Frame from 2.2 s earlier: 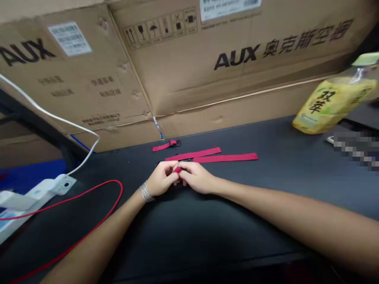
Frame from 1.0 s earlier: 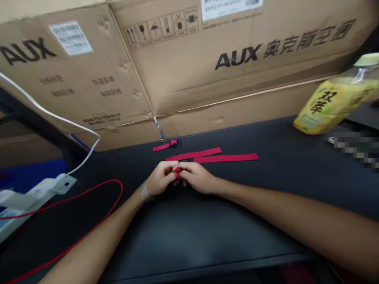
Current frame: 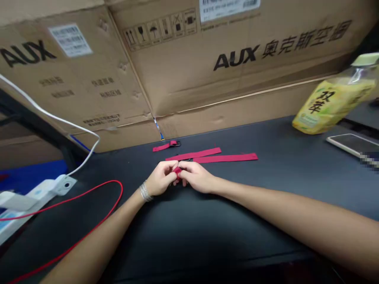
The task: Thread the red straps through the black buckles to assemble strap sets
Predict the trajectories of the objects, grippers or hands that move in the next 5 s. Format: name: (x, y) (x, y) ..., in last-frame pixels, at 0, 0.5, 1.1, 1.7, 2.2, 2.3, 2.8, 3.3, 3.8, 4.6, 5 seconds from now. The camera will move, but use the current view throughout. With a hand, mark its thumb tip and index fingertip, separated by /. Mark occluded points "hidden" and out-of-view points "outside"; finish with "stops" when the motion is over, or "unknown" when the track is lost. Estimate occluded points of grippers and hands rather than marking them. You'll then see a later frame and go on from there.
left hand: (179, 176)/(175, 177) (180, 176)/(174, 178) (180, 176)/(174, 178) (179, 176)/(175, 178) (180, 175)/(174, 177) (180, 176)/(174, 178) (180, 175)/(175, 177) (180, 175)/(175, 177) (180, 175)/(174, 177) (180, 174)/(174, 177) (175, 169)/(172, 174)
right hand: (177, 174)/(172, 177) (177, 174)/(173, 178) (177, 174)/(173, 178) (177, 173)/(173, 178) (177, 174)/(173, 177) (178, 174)/(173, 178) (177, 174)/(173, 178) (177, 174)/(173, 177) (177, 173)/(174, 177) (178, 173)/(174, 177) (186, 166)/(181, 157)

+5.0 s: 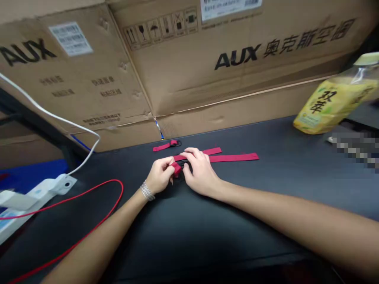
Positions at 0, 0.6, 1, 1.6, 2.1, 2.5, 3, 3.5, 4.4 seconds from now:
red webbing strap: (204, 152) (187, 163) (188, 154) (189, 152) (186, 157) (186, 161) (192, 157) (190, 163) (209, 157)
black plastic buckle: hidden (183, 179) (183, 179) (183, 179) (183, 179) (183, 179) (182, 179) (179, 164) (180, 167)
left hand: (175, 168)/(173, 173) (173, 163)/(169, 169) (173, 164)/(169, 161) (167, 150)/(170, 157) (173, 153)/(173, 156) (179, 157)/(178, 164) (190, 185)/(184, 176) (183, 167)/(176, 171) (169, 155)/(174, 154)
right hand: (187, 166)/(181, 156) (188, 167)/(185, 163) (190, 160)/(189, 153) (190, 158)/(187, 149) (191, 157)/(188, 162) (187, 163)/(182, 156) (189, 156)/(189, 160) (187, 162)/(187, 163) (177, 174)/(177, 165)

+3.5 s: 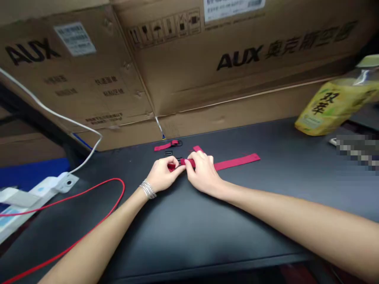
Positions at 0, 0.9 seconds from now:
red webbing strap: (191, 163) (210, 157)
left hand: (184, 166)/(177, 171) (171, 155)/(175, 153)
right hand: (188, 162)/(188, 163) (178, 173)/(178, 165)

